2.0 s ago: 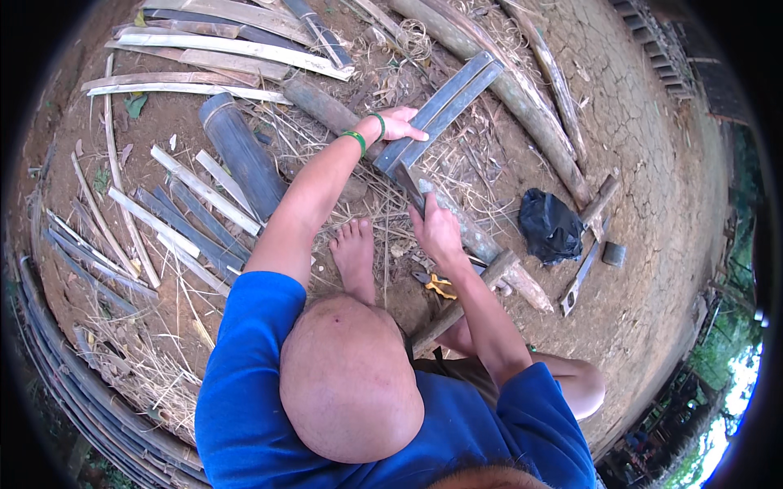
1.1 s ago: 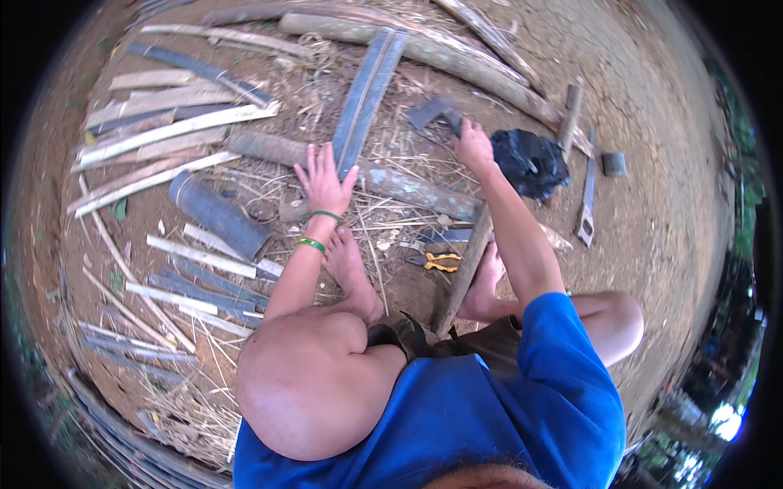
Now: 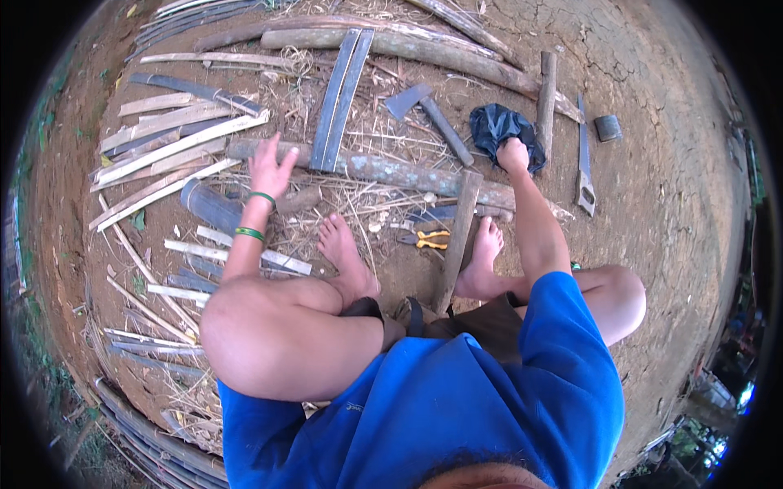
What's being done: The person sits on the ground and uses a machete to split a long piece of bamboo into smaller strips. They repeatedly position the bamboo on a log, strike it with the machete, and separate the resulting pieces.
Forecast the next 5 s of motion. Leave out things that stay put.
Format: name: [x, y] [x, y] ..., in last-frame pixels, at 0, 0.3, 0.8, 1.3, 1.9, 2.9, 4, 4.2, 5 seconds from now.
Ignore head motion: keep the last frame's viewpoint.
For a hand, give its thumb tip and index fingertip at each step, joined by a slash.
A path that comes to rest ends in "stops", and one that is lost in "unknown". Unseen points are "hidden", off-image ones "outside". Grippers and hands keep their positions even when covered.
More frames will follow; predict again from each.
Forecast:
hatchet with dark metal blade: [431, 112] [431, 112] [431, 112] [431, 112] [431, 112] [428, 123] [384, 31] [385, 37] [382, 24]
black plastic bag: [504, 134] [508, 135] [499, 137] [494, 110] stops
left hand: [295, 152]/[277, 132] [233, 153]/[226, 135] [271, 117]/[271, 93] [339, 84]/[338, 77] [374, 64]/[375, 63] [360, 38]/[358, 35] [365, 41]/[363, 37] [366, 40]/[363, 35] [362, 76]/[353, 55]
right hand: [501, 145]/[505, 146] [519, 134]/[521, 134] [510, 120]/[510, 120] [389, 136]/[391, 136] [379, 65]/[389, 56] [437, 144]/[448, 124] [378, 44]/[389, 43] [381, 52]/[391, 51] [374, 38]/[386, 32]

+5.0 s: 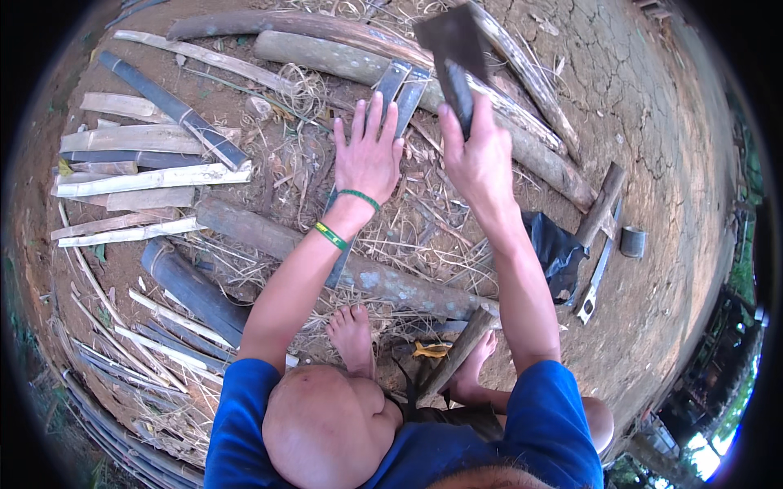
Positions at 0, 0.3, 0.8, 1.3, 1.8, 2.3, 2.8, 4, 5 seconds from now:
hatchet with dark metal blade: [454, 73] [467, 51] [445, 92] [441, 71] [438, 82] [460, 184] [464, 205] stops
blue-green bamboo strip: hidden hidden hidden hidden hidden [196, 354] [196, 354] [196, 336] [229, 259]
right hand: [442, 110]/[461, 101] [451, 95]/[465, 90] [441, 124]/[458, 119] [437, 115]/[456, 111] [442, 113]/[459, 113] [469, 182]/[489, 166] [454, 97]/[447, 91] [521, 278]/[516, 258] [324, 304]/[314, 276]

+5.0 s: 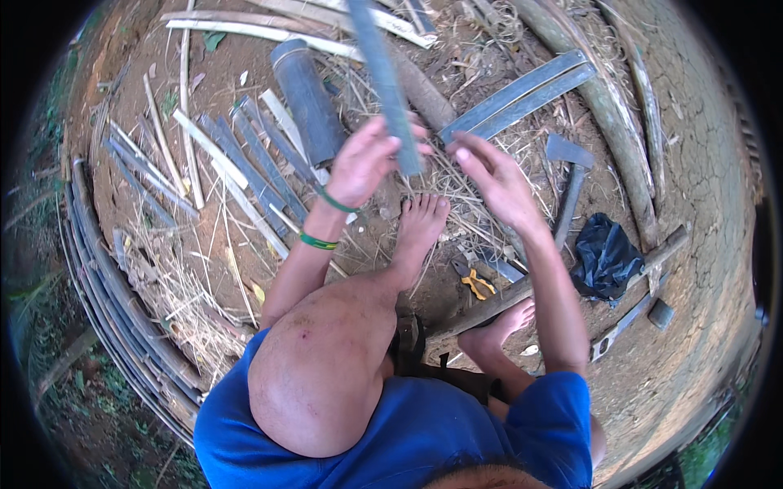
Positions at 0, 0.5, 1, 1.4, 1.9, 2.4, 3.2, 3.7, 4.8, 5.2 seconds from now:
blue-green bamboo strip: [383, 79] [331, 116] [256, 136] stops
grey bamboo slat with pale underside: [291, 132] [306, 152] [317, 161] [307, 149] [306, 150] [384, 87] [524, 124] [534, 127] [532, 123] [535, 121]
dark grey bamboo strip: [279, 141] [279, 141] [279, 141] [279, 141] [280, 162] [306, 172] [345, 188] stops
thin pale bamboo sliver: hidden hidden hidden hidden hidden [317, 120] [451, 100] [511, 100] stops
left hand: [401, 139]/[417, 116] [334, 181]/[319, 181] [331, 195]/[331, 185] [328, 184]/[326, 176] [305, 165]/[298, 169] [364, 167]/[369, 166] [439, 148]/[442, 156] [397, 140]/[391, 127] [456, 195]/[451, 199] [459, 166]/[454, 169]
right hand: [461, 151]/[460, 131] [334, 144]/[338, 121] [387, 172]/[382, 164] [358, 208]/[360, 188] [356, 210]/[358, 197] [370, 157]/[378, 140] [512, 131]/[523, 119] [533, 126]/[543, 122] stops

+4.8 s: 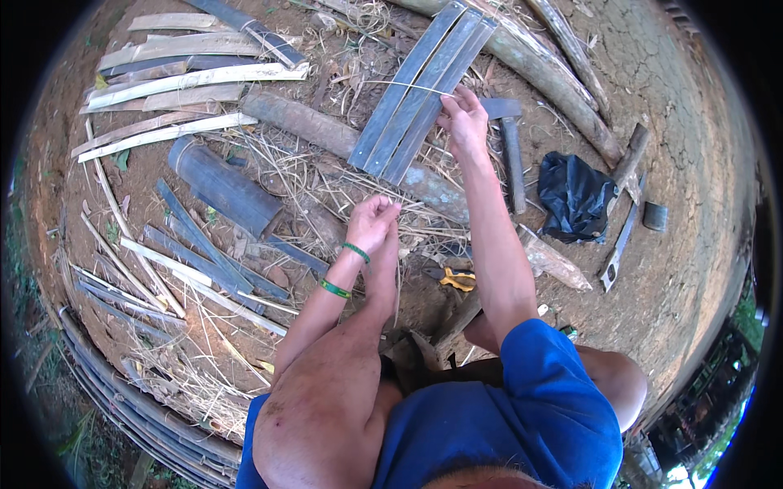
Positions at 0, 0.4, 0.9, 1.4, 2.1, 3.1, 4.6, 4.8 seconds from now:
left hand: [398, 206]/[396, 211] [387, 178]/[385, 183] [387, 179]/[385, 184] [392, 179]/[388, 182] [392, 178]/[388, 181] [384, 191]/[372, 188] [380, 163]/[378, 157] [378, 163]/[378, 159]
right hand: [443, 95]/[451, 85] [442, 95]/[450, 85] [443, 95]/[450, 84] [445, 95]/[451, 83] [485, 110]/[486, 104] [448, 157]/[447, 146] [415, 143]/[424, 134] [411, 140]/[424, 127]

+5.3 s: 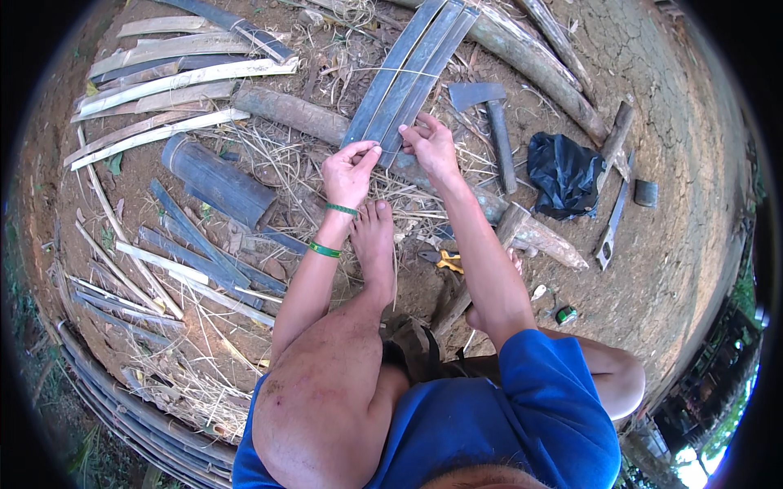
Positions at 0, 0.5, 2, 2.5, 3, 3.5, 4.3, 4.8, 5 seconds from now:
hatchet with dark metal blade: [493, 119] [493, 119] [493, 119] [493, 119] [493, 119] [493, 119] [493, 119] [493, 108] [474, 121]
left hand: [375, 149]/[374, 144] [353, 138]/[354, 135] [381, 149]/[378, 143] [380, 150]/[378, 141] [377, 149]/[376, 143] [379, 152]/[379, 145] [380, 157]/[381, 149] stops
right hand: [400, 126]/[409, 114] [400, 127]/[412, 114] [399, 127]/[412, 115] [399, 127]/[411, 115] [398, 127]/[411, 115] [398, 127]/[412, 115] [407, 126]/[419, 115] [501, 131]/[516, 120] [496, 144]/[501, 130]

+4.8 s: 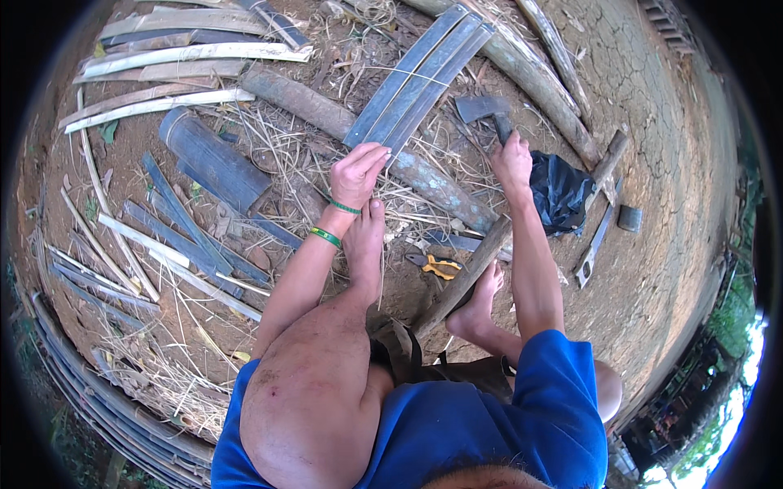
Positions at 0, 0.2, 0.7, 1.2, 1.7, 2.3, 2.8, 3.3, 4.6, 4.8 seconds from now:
hatchet with dark metal blade: [498, 121] [491, 130] [429, 175] [412, 173] [427, 171] [454, 168] [437, 175] [437, 174] [415, 179] [443, 190]
left hand: [385, 155]/[386, 148] [384, 158]/[385, 150] [387, 156]/[386, 149] [386, 156]/[386, 151] [387, 156]/[386, 150] [409, 102]/[386, 59] [425, 116]/[397, 56] stops
right hand: [498, 145]/[514, 136] [495, 156]/[500, 143] [427, 193]/[434, 183] [420, 189]/[429, 174] [423, 189]/[429, 181] [450, 174]/[445, 188] [432, 190]/[435, 187] [423, 193]/[429, 186] [414, 193]/[421, 184] [414, 198]/[421, 187]

